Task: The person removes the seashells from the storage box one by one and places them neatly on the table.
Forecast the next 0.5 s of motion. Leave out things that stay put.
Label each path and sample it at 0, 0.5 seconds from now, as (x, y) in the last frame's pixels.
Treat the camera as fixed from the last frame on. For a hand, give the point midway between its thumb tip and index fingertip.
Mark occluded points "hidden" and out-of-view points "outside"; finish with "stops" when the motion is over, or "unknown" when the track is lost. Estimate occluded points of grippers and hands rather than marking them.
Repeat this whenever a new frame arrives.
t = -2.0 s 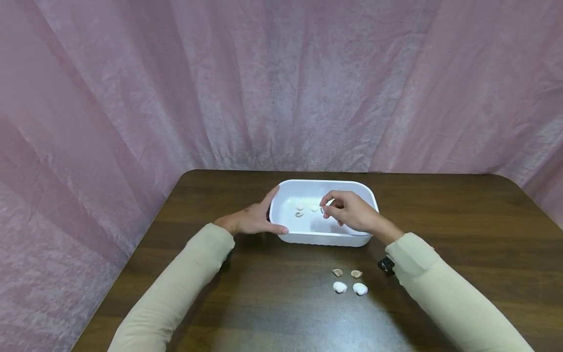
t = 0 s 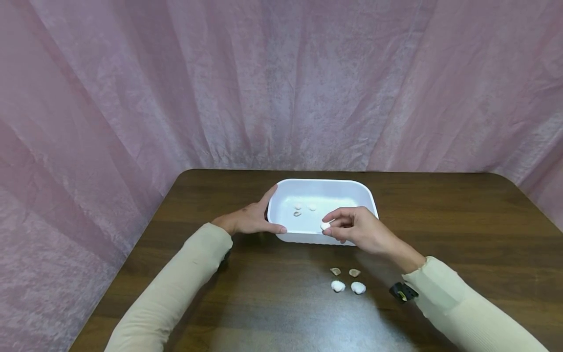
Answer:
small white seashell: (325, 226) (324, 243)
right hand: (321, 228) (321, 247)

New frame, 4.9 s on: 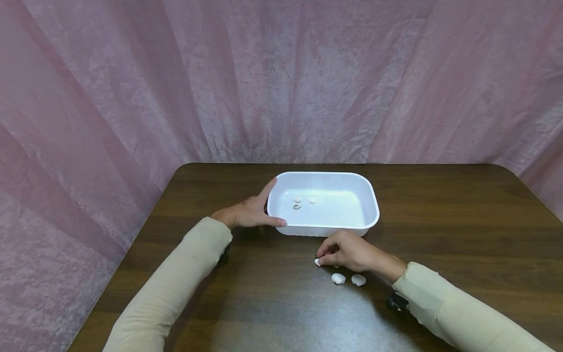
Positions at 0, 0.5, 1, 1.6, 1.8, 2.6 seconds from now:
right hand: (315, 262) (315, 264) (315, 265) (317, 252) (318, 240) (307, 205)

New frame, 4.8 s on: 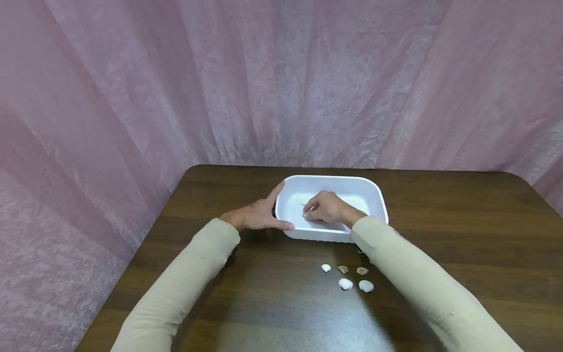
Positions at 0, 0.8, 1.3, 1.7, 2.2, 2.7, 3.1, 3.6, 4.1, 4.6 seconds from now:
right hand: (302, 216) (301, 215) (303, 215) (306, 214) (310, 214) (307, 214) (301, 214) (305, 209) (318, 203) (315, 206)

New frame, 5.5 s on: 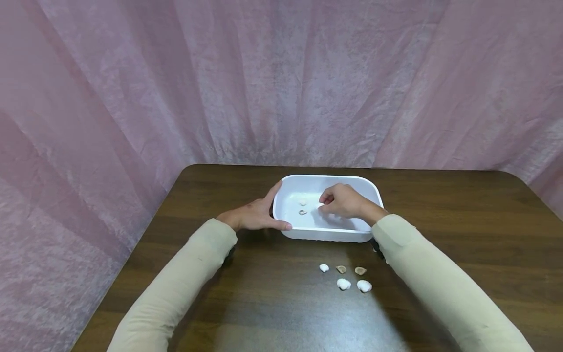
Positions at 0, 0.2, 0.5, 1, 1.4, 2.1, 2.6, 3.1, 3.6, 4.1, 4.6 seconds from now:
large white seashell: (320, 205) (321, 206) (325, 213) (327, 222) (324, 231) (325, 265) (324, 282) stops
left hand: (284, 201) (284, 201) (284, 201) (284, 201) (284, 201) (284, 201) (285, 201) (284, 201) (285, 201) (281, 185) (303, 192)
right hand: (318, 207) (318, 209) (322, 215) (324, 224) (323, 234) (323, 269) (322, 284) (320, 286) (320, 281) (350, 216) (366, 192)

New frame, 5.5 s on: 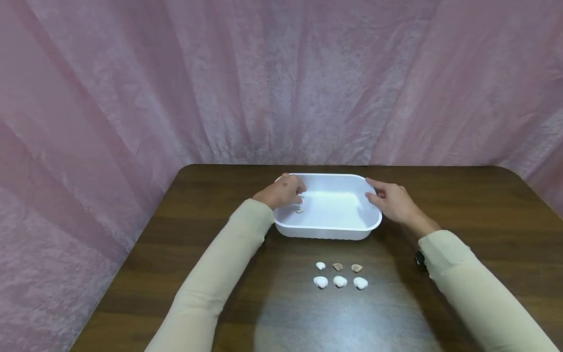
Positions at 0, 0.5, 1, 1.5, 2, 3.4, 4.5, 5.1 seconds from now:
large white seashell: (301, 200) (303, 199) (305, 200) (304, 195) (299, 196) (300, 256) (299, 279) (299, 280)
left hand: (300, 199) (301, 198) (303, 202) (304, 197) (300, 199) (299, 260) (299, 284) (300, 280)

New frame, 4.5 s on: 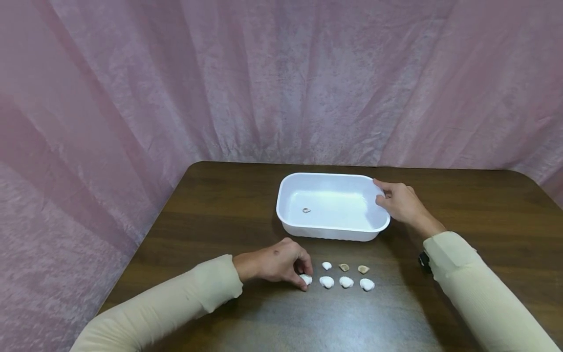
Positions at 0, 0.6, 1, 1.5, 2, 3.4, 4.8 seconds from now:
small brownish seashell: (306, 210) (306, 210) (306, 210) (306, 210) hidden (317, 198) (313, 243)
left hand: (305, 283) (306, 279) (308, 233) (311, 202) (311, 205) (314, 200) (310, 245)

